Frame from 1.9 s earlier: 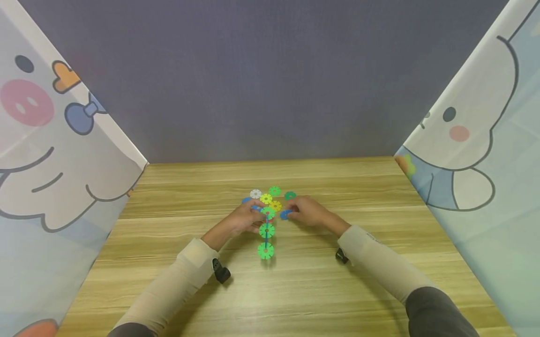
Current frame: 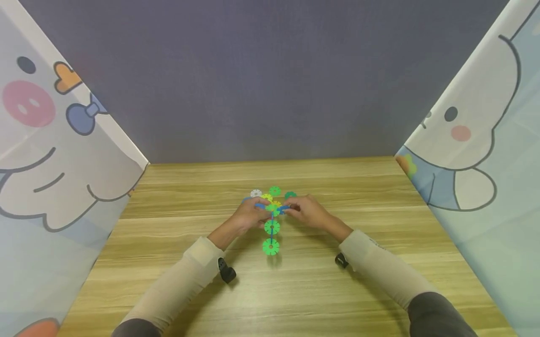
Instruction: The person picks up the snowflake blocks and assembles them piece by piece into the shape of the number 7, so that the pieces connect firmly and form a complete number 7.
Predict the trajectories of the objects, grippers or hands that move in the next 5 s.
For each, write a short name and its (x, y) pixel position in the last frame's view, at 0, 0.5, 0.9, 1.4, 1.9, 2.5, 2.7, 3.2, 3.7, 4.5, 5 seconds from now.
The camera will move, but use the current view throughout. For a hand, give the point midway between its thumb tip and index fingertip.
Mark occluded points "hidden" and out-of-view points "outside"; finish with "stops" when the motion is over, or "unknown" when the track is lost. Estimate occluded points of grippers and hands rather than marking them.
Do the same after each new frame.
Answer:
right hand: (283, 215) (281, 212) (281, 212) (282, 206) (289, 197) stops

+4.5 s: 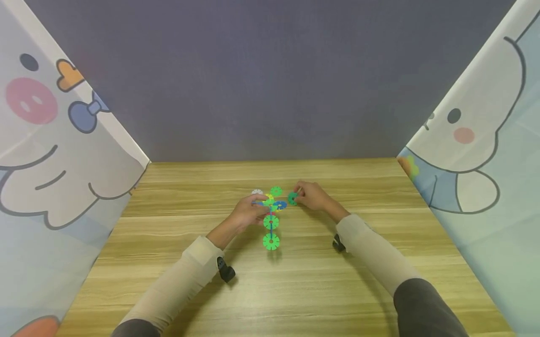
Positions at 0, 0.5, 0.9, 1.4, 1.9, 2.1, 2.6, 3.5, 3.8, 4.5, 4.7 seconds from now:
dark green snowflake block: (293, 198) (293, 198) (292, 198) (292, 201) (291, 203) (291, 204) (291, 204) (289, 207) (288, 208) stops
right hand: (294, 198) (294, 198) (293, 197) (293, 200) (293, 203) (293, 204) (292, 204) (290, 206) (289, 207) (286, 206) (285, 206)

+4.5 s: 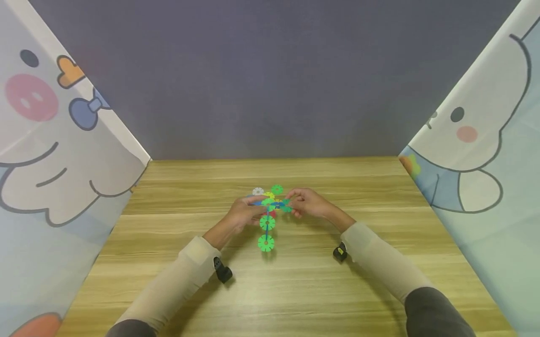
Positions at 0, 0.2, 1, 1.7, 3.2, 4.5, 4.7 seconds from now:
light green snowflake block: (277, 189) (277, 189) (277, 189) (276, 189) (279, 190) (287, 193) (288, 196)
left hand: (267, 206) (265, 206) (256, 205) stops
right hand: (287, 205) (286, 205) (281, 196) (279, 187) (281, 191) (290, 194) (290, 197)

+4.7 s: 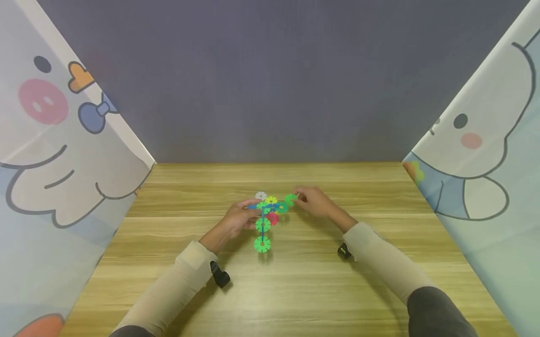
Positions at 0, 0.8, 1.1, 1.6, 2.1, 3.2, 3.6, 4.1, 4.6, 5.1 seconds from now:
green and blue snowflake block assembly: (263, 225) (261, 224) (261, 223) (262, 222) (262, 223) (263, 225) (263, 225) (258, 224) (254, 230) (253, 237)
blue snowflake block: (273, 206) (271, 205) (271, 204) (272, 204) (273, 205) (274, 207) (274, 206) (269, 207) (266, 212) (267, 219)
dark green snowflake block: (282, 208) (280, 206) (280, 205) (281, 206) (281, 208) (282, 208) (282, 209) (278, 208) (277, 214) (276, 221)
light green snowflake block: (290, 200) (291, 204) (291, 204) (291, 204) (288, 206) (289, 206) (289, 207) (288, 206) (286, 213) (285, 220)
left hand: (259, 208) (257, 207) (257, 206) (259, 206) (259, 207) (261, 209) (260, 208) (254, 208) (252, 214) (252, 221)
right hand: (292, 201) (292, 207) (293, 208) (293, 208) (291, 211) (291, 211) (291, 211) (292, 207) (291, 202) (283, 207)

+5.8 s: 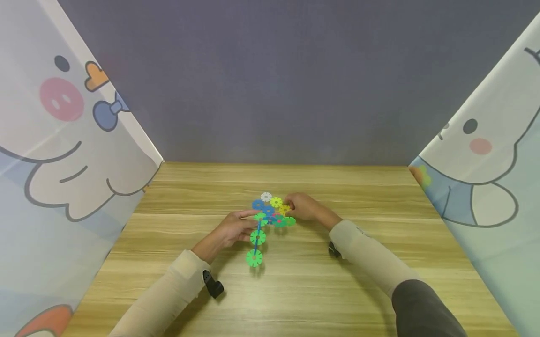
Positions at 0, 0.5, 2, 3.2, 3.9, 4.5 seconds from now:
green and blue snowflake block assembly: (257, 238) (257, 237) (256, 227) (260, 226) (258, 224) (256, 222)
blue snowflake block: (271, 220) (271, 219) (268, 208) stops
dark green snowflake block: (280, 222) (280, 221) (277, 210) stops
light green snowflake block: (289, 221) (289, 220) (286, 209) stops
golden yellow snowflake block: (284, 210) (286, 208) (298, 208) stops
left hand: (257, 221) (256, 220) (253, 211) (257, 209) (256, 207) (254, 202)
right hand: (284, 213) (286, 212) (299, 208) (298, 207) stops

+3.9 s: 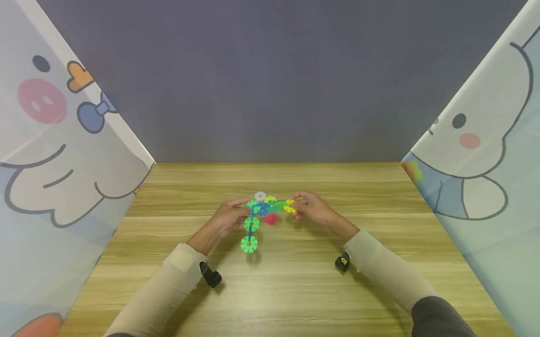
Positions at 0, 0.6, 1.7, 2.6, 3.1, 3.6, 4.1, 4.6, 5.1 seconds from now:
green and blue snowflake block assembly: (251, 224) (250, 222) (247, 226) (241, 234) (245, 233) (239, 239) (238, 239) (228, 239) (217, 242)
light green snowflake block: (281, 205) (280, 205) (278, 205) (275, 208) (273, 210) (271, 212) (269, 214) (258, 215) (248, 217)
golden yellow snowflake block: (289, 206) (288, 207) (285, 207) (282, 210) (281, 212) (278, 213) (275, 214) (266, 216) (255, 218)
left hand: (249, 207) (247, 202) (269, 208) (272, 215) (272, 215) (278, 217) (277, 219) (265, 221) (254, 223)
right hand: (291, 206) (288, 206) (286, 207) (282, 210) (281, 212) (279, 214) (278, 215) (279, 212) (275, 216)

